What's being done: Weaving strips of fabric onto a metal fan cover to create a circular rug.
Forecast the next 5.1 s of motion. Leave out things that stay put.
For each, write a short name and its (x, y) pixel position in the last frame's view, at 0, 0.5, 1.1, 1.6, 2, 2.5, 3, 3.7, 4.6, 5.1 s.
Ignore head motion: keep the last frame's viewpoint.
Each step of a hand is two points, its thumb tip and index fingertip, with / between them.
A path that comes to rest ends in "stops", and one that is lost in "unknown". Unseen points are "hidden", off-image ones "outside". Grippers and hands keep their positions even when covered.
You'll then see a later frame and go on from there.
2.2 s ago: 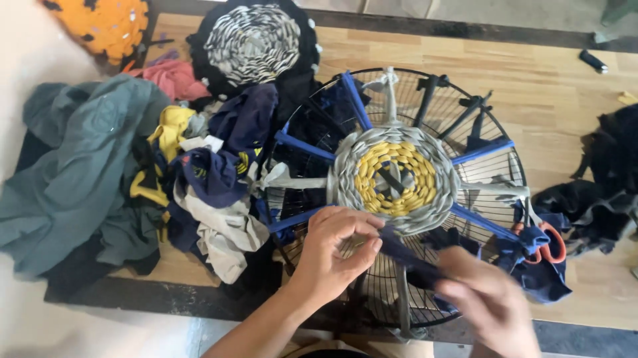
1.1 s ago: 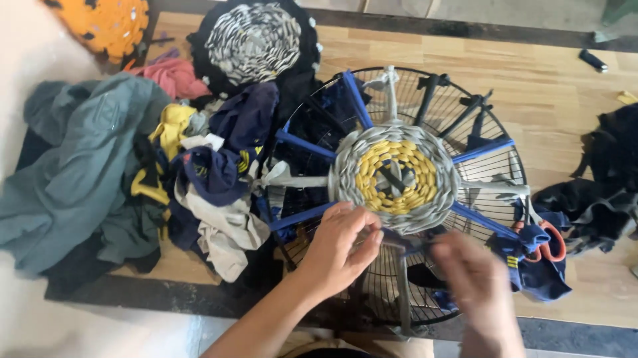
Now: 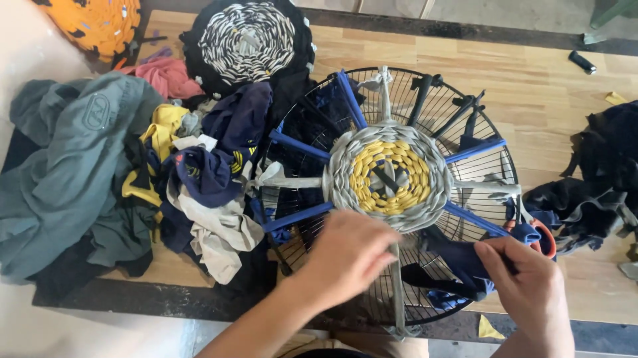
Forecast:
navy fabric strip with yellow marks: (467, 259) (472, 268) (463, 294) (393, 298) (419, 303) (410, 304) (343, 229) (346, 235) (501, 251) (462, 272)
left hand: (397, 259)/(396, 242) (283, 234)/(277, 189) (379, 269)/(367, 207) (377, 310)/(366, 302) (404, 334)/(407, 283) (387, 309)/(402, 289) (326, 235)/(329, 220) (328, 242)/(340, 228) (325, 246)/(324, 215) (310, 213)/(310, 197)
right hand: (483, 247)/(484, 245) (475, 286)/(489, 261) (492, 308)/(495, 294) (417, 305)/(415, 289) (440, 320)/(444, 299) (417, 307)/(415, 282) (416, 302)/(423, 292) (386, 250)/(390, 246) (553, 252)/(516, 230) (473, 271)/(448, 270)

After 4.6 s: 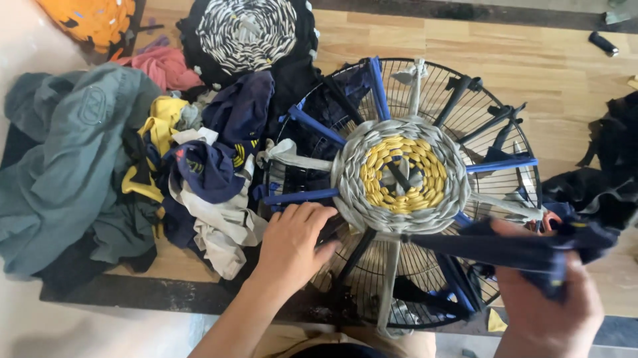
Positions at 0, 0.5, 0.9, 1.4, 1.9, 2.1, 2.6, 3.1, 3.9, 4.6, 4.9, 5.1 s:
wire fan cover with woven rug: (401, 184) (399, 180) (399, 182) (399, 182) (399, 182) (396, 186) (397, 181) (400, 182) (390, 196) (411, 180) (385, 186) (385, 191)
navy fabric strip with yellow marks: (518, 251) (476, 272) (434, 263) (414, 266) (475, 251) (484, 242) (453, 251) (445, 270) (427, 282) (483, 259) (411, 271) (413, 274)
left hand: (332, 244)/(331, 212) (317, 209)/(316, 193) (417, 303)/(429, 273) (391, 268)/(394, 259) (363, 279)/(365, 241) (344, 270)/(336, 225) (307, 216)/(325, 181) (428, 307)/(446, 280) (385, 313)/(403, 294) (306, 202)/(321, 193) (283, 155)/(297, 148) (324, 224)/(326, 218)
right hand: (576, 254)/(536, 229) (488, 272)/(461, 269) (444, 273)/(431, 259) (429, 272)/(423, 254) (480, 274)/(481, 257) (495, 251)/(501, 234) (455, 266)/(451, 246) (457, 284)/(458, 260) (423, 298)/(405, 261) (489, 268)/(490, 242) (425, 290)/(414, 263) (446, 309)/(427, 285)

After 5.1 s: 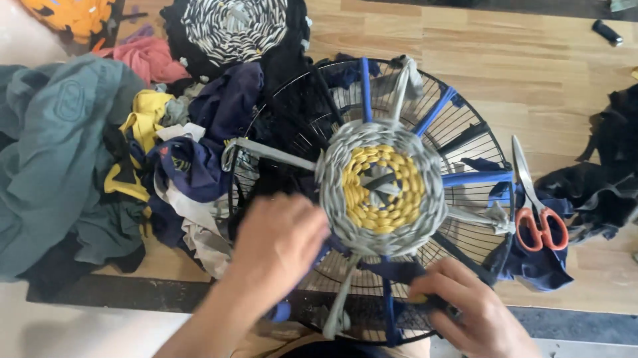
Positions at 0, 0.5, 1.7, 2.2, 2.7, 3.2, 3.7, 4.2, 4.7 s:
wire fan cover with woven rug: (378, 193) (384, 195) (380, 195) (383, 196) (385, 196) (417, 184) (390, 189) stops
navy fabric strip with yellow marks: (407, 276) (439, 299) (391, 268) (465, 251) (454, 235) (468, 281) (403, 268) (392, 266) (406, 274)
left hand: (315, 228)/(317, 222) (317, 254)/(336, 220) (391, 312)/(389, 298) (370, 334)/(367, 325) (327, 298)/(311, 267) (314, 208)/(291, 188) (329, 233)/(330, 212) (386, 297)/(391, 285) (379, 294)/(390, 273)
right hand: (440, 312)/(421, 289) (467, 314)/(455, 294) (414, 289)/(409, 258) (478, 261)/(474, 237) (457, 236)/(453, 218) (474, 282)/(474, 262) (411, 283)/(408, 260) (427, 273)/(424, 262) (414, 289)/(404, 255)

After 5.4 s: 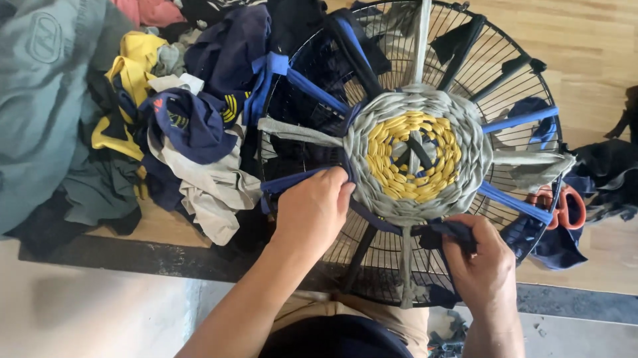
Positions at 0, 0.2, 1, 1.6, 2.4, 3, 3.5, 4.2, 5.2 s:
wire fan cover with woven rug: (414, 155) (413, 156) (416, 158) (405, 162) (405, 162) (407, 167) (418, 169) (404, 162) (404, 162)
navy fabric strip with yellow marks: (444, 233) (482, 236) (466, 270) (444, 269) (425, 253) (478, 226) (501, 225) (450, 274) (400, 248)
left hand: (350, 186)/(339, 191) (329, 190)/(318, 196) (294, 166)/(296, 162) (406, 300)/(418, 283) (389, 287)/(400, 271) (350, 268)/(342, 221) (312, 198)/(314, 195) (412, 294)/(435, 287) (370, 307)/(375, 298)
right hand: (450, 234)/(455, 222) (490, 244)/(489, 224) (484, 271)/(485, 263) (446, 277)/(455, 251) (439, 274)/(430, 242) (523, 225)/(517, 208) (552, 229)/(534, 213) (459, 280)/(459, 262) (430, 265)/(427, 246)

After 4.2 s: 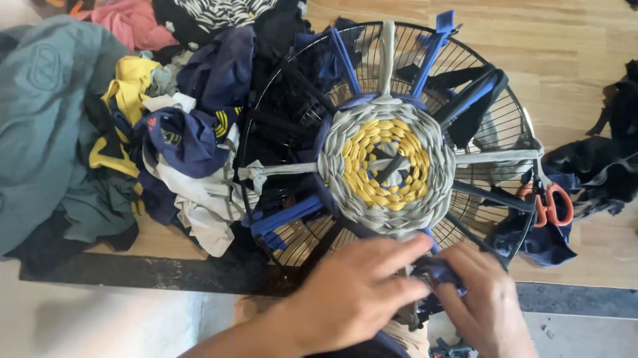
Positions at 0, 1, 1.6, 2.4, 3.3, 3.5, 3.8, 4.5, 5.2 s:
wire fan cover with woven rug: (386, 166) (386, 166) (377, 159) (380, 158) (380, 158) (380, 158) (380, 158) (381, 165) (400, 153)
navy fabric strip with yellow marks: (435, 272) (389, 250) (408, 240) (419, 238) (420, 234) (417, 230) (418, 235) (433, 218) (403, 234)
left hand: (397, 292)/(417, 284) (362, 310)/(367, 300) (318, 262)/(304, 262) (392, 269)/(402, 252) (369, 282)/(382, 263) (370, 284)/(384, 264) (366, 286)/(382, 262) (329, 262)/(303, 215) (279, 129)/(289, 128)
right hand: (447, 279)/(446, 261) (419, 266)/(415, 247) (439, 250)/(432, 234) (422, 247)/(434, 234) (446, 239)/(437, 226) (442, 229)/(430, 221) (406, 243)/(414, 211) (448, 200)/(447, 193) (433, 238)/(432, 238)

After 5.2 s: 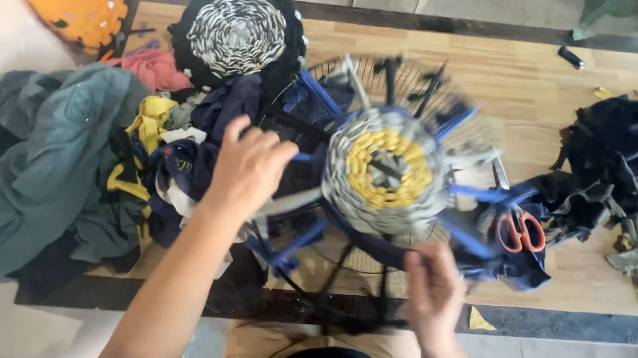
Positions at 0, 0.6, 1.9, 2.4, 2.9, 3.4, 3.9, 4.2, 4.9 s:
navy fabric strip with yellow marks: (389, 253) (372, 234) (370, 230) (364, 231) (364, 226) (384, 250) (413, 230) stops
plain navy fabric strip: (518, 266) (518, 266) (518, 266) (503, 261) (598, 253) (420, 273) (334, 224) (330, 222) (310, 214)
left hand: (280, 156)/(288, 156) (293, 216)/(282, 187) (308, 220)/(310, 213) (358, 235)/(359, 225) (357, 233)/(357, 222) (391, 265)/(393, 251) (255, 189)/(259, 196) (235, 183)/(240, 194) (385, 262)/(395, 248)
right hand: (414, 254)/(413, 254) (394, 238)/(399, 229) (387, 241)/(393, 236) (530, 259)/(533, 251) (559, 271)/(566, 263) (409, 255)/(418, 240) (436, 251)/(434, 247) (434, 246)/(428, 236) (433, 237)/(427, 228)

